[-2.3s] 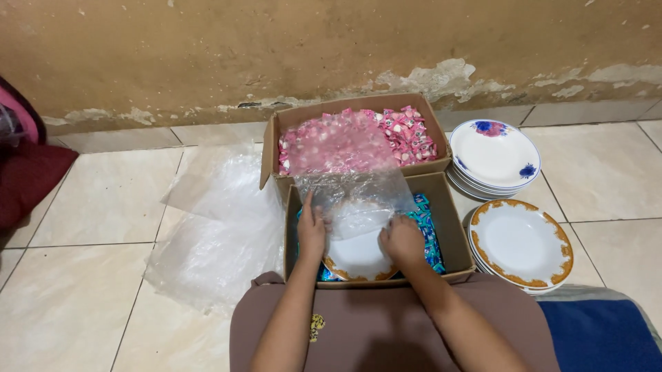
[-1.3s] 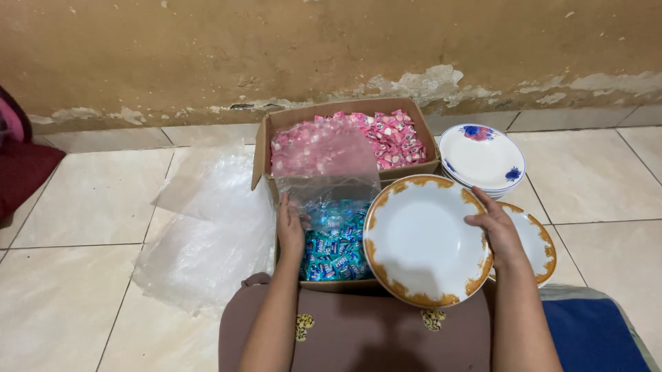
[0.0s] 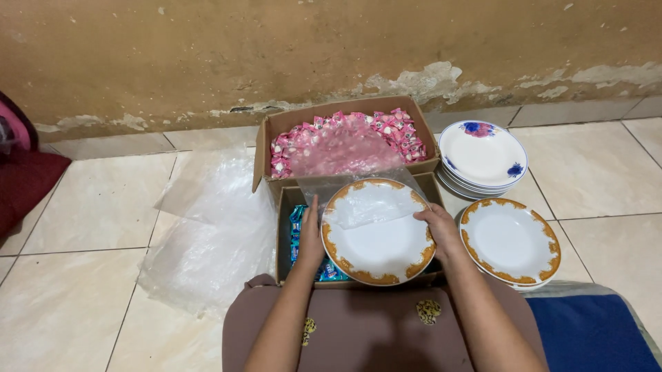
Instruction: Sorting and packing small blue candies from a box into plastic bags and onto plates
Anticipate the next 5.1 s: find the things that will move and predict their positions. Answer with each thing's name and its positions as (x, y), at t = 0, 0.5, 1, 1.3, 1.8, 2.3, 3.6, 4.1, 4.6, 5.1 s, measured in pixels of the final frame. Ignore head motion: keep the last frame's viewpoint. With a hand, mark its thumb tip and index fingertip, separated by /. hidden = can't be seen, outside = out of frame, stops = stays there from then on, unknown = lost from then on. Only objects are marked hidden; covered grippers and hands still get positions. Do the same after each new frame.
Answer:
white plate with gold rim: (378, 231) (367, 181) (354, 157) (355, 157) (351, 160) (351, 160) (357, 171) stops
clear plastic bag: (354, 181) (361, 168) (361, 188) (360, 185) (361, 187) (358, 182) stops
left hand: (326, 222)/(314, 195) (333, 215)/(317, 185) (314, 218)/(315, 196) (316, 206)/(322, 196) (325, 213)/(332, 213) (300, 190)/(308, 196) (317, 201)/(321, 197) (337, 203)/(306, 183) (320, 199)/(323, 199) (315, 193)/(312, 189)
right hand: (416, 215)/(419, 207) (411, 185)/(407, 184) (417, 194)/(414, 198) (413, 195)/(410, 188) (417, 183)/(417, 181) (422, 167)/(414, 166) (413, 191)/(413, 180) (417, 180)/(415, 170) (401, 197)/(414, 178) (408, 186)/(406, 183)

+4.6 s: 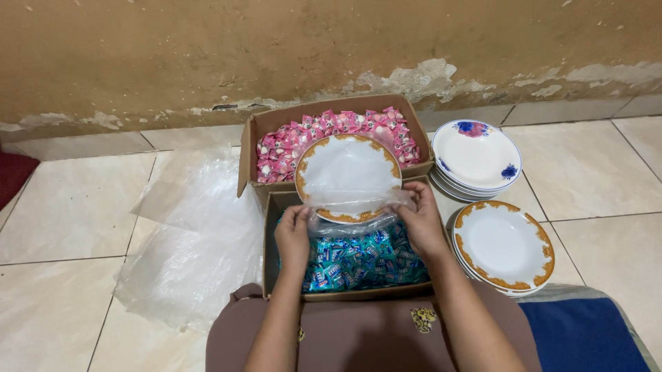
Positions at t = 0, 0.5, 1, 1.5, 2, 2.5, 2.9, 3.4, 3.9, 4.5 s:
white plate with gold rim: (349, 178) (347, 176) (346, 177) (345, 177) (345, 183) (343, 180) (352, 168) (342, 162) (336, 167) (336, 167)
clear plastic bag: (351, 185) (349, 188) (347, 183) (347, 183) (347, 186) (347, 183) (356, 165) (343, 162) (339, 168) (339, 168)
blue wrapped candy: hidden hidden hidden hidden hidden hidden hidden hidden (361, 249) (371, 224)
blue wrapped candy: hidden hidden hidden hidden hidden hidden hidden hidden (332, 255) (318, 243)
left hand: (308, 209)/(311, 209) (303, 201)/(300, 197) (331, 215)/(295, 199) (306, 209)/(305, 207) (292, 206)/(289, 205) (342, 206)/(336, 179) (331, 142)/(332, 138) (345, 176)/(346, 158) (338, 261)/(339, 256) (307, 234)/(316, 228)
right hand: (394, 206)/(408, 186) (401, 194)/(399, 190) (402, 190)/(403, 185) (388, 207)/(405, 201) (402, 191)/(405, 186) (400, 189)/(403, 186) (399, 206)/(400, 199) (362, 267)/(369, 237) (365, 256)/(361, 246) (374, 233)/(374, 218)

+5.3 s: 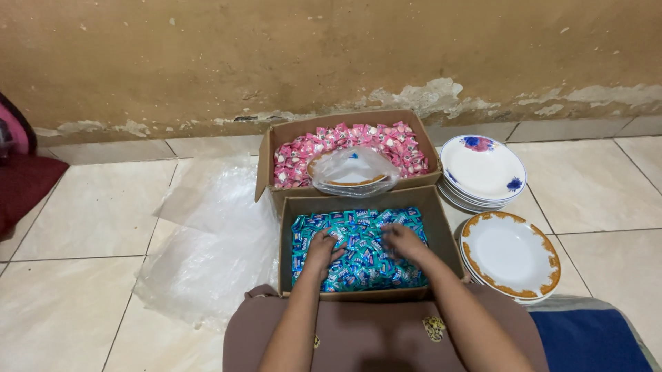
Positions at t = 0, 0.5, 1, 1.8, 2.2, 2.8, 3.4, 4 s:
blue wrapped candy: (334, 236) (332, 238) (332, 238) (345, 180) hidden hidden hidden hidden
blue wrapped candy: hidden (355, 244) (374, 226) (375, 230) (372, 235) (369, 236) (365, 210) (375, 190)
left hand: (335, 236)/(330, 229) (331, 239)/(326, 231) (332, 241)/(328, 233) (341, 174)/(342, 171) (338, 269)/(335, 245) (331, 233)/(330, 231) stops
right hand: (385, 236)/(381, 228) (361, 251)/(356, 242) (377, 224)/(373, 221) (378, 231)/(373, 222) (376, 235)/(371, 226) (375, 237)/(371, 229) (374, 214)/(369, 202) (384, 192)/(384, 177)

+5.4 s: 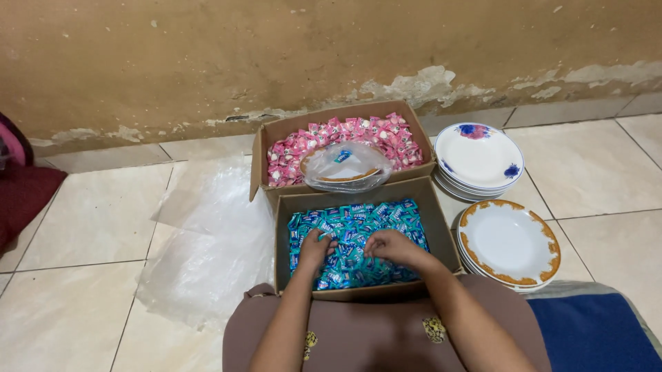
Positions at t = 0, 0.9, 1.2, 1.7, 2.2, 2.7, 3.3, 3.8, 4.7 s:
blue wrapped candy: (326, 237) (342, 215) (342, 173) hidden hidden hidden hidden hidden hidden
blue wrapped candy: hidden (381, 240) (377, 237) (376, 238) (376, 233) (385, 240) (359, 179) hidden hidden
left hand: (330, 235)/(328, 232) (343, 219)/(340, 214) (328, 173)/(321, 171) (331, 183)/(319, 167) (338, 265)/(341, 252) (341, 237)/(334, 233) (326, 228)/(324, 225) (324, 228)/(324, 224) (329, 232)/(328, 232)
right hand: (372, 251)/(364, 249) (385, 233)/(378, 221) (385, 230)/(377, 218) (383, 231)/(375, 219) (383, 230)/(375, 216) (382, 232)/(377, 221) (374, 178)/(370, 168) (384, 240)/(390, 225) (373, 225)/(366, 218)

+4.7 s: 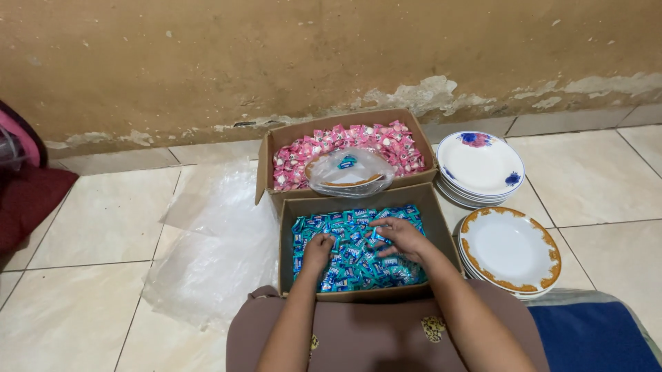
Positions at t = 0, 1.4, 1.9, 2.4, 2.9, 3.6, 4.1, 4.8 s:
blue wrapped candy: (379, 241) (376, 240) (373, 238) (358, 189) hidden hidden hidden hidden
blue wrapped candy: hidden hidden (324, 237) (322, 235) (325, 236) (326, 238) (340, 240) (336, 174)
blue wrapped candy: hidden hidden hidden hidden hidden (380, 243) (388, 228) (386, 224)
left hand: (333, 237)/(332, 236) (350, 270)/(344, 256) (328, 232)/(331, 236) (324, 242)/(322, 237) (331, 243)/(322, 232) (330, 243)/(322, 232) (345, 243)/(339, 237) (331, 178)/(334, 174)
right hand: (376, 230)/(369, 223) (377, 241)/(370, 228) (374, 237)/(370, 226) (364, 185)/(365, 178) (383, 231)/(378, 225) (379, 240)/(374, 225) (391, 228)/(386, 213) (389, 223)/(385, 210)

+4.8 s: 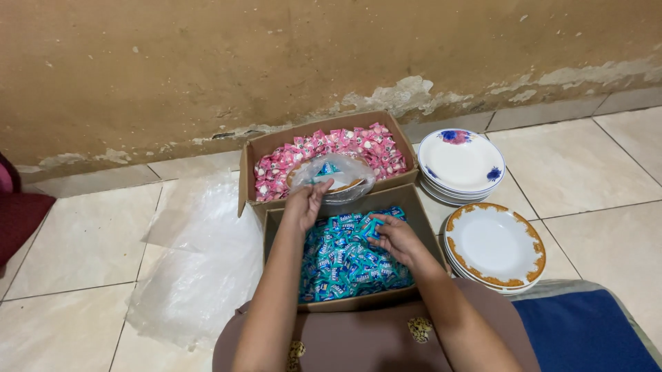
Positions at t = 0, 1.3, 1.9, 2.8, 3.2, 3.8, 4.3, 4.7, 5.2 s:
blue wrapped candy: (371, 229) (369, 234) (344, 188) hidden hidden hidden hidden hidden hidden
blue wrapped candy: hidden (328, 248) (328, 252) (326, 250) (327, 249) (323, 213) hidden hidden hidden
left hand: (313, 186)/(316, 182) (323, 246)/(321, 241) (339, 255)/(334, 245) (329, 250)/(329, 242) (329, 250)/(326, 242) (315, 216)/(316, 205) (310, 199)/(305, 185) (333, 283)/(326, 270) (327, 256)/(329, 253)
right hand: (374, 228)/(370, 214) (372, 235)/(366, 221) (350, 185)/(355, 176) (375, 286)/(364, 275) (364, 245)/(362, 233) (364, 237)/(363, 226) stops

